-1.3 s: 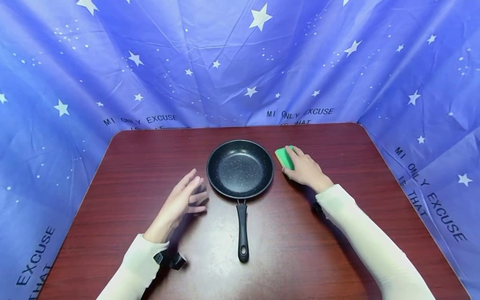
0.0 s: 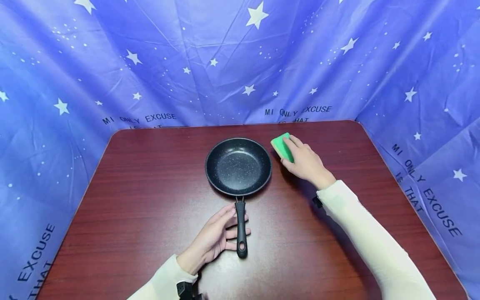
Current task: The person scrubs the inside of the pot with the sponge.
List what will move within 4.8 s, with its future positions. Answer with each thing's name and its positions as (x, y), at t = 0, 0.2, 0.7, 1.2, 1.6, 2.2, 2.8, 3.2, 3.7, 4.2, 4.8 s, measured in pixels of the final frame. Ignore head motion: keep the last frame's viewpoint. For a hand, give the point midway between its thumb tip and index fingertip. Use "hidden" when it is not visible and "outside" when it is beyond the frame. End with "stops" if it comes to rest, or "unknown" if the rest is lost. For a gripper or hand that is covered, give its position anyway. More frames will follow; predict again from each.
green and yellow sponge: (284, 148) (283, 147) (271, 144) (256, 150) (254, 150) (258, 154) (263, 159) (263, 165) (263, 172) (258, 179) (250, 185)
left hand: (242, 208) (244, 208) (247, 211) (248, 214) stops
right hand: (288, 147) (287, 145) (274, 144) (258, 157) (256, 158) (261, 162) (265, 168) (268, 172) (264, 179) (261, 185) (251, 192)

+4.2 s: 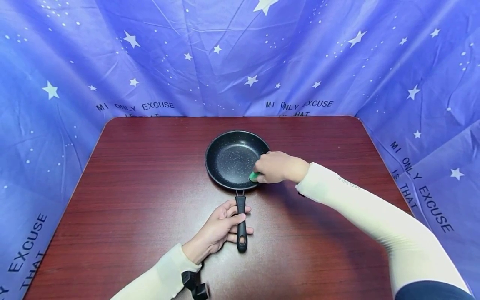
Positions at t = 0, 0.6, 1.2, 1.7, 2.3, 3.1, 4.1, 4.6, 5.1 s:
green and yellow sponge: (259, 173) (250, 179) (236, 181) (224, 175) (219, 169) (220, 157) (230, 149) (242, 143) (247, 143)
right hand: (263, 180) (253, 186) (238, 182) (226, 174) (218, 165) (221, 161) (233, 156) (245, 150) (251, 150)

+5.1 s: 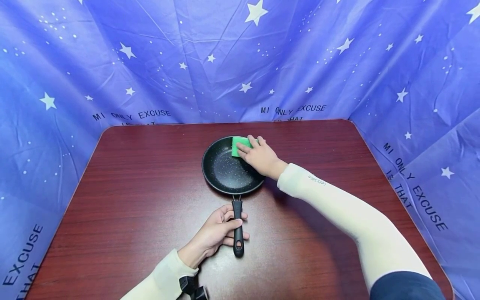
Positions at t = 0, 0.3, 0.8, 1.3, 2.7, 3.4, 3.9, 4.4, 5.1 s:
green and yellow sponge: (243, 148) (246, 148) (248, 151) (250, 153) (253, 175) (240, 183) (234, 181) (228, 174) (229, 160)
right hand: (247, 154) (248, 155) (251, 158) (252, 162) (254, 181) (241, 187) (236, 187) (229, 181) (231, 166)

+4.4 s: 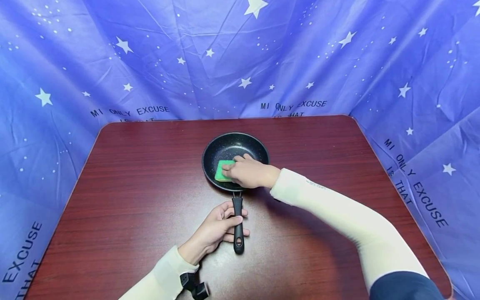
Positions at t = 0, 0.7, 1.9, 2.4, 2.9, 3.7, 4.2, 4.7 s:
green and yellow sponge: (227, 172) (228, 157) (238, 169) (244, 173) (250, 168) (252, 155) (252, 163) (256, 173)
right hand: (229, 178) (230, 163) (242, 178) (247, 179) (256, 173) (256, 161) (253, 169) (249, 173)

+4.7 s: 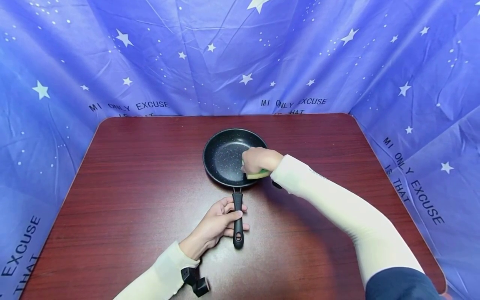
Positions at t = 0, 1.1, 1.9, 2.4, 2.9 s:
green and yellow sponge: (257, 170) (257, 173) (282, 148) (286, 154) (288, 156)
right hand: (250, 170) (251, 177) (281, 139) (286, 147) (285, 153)

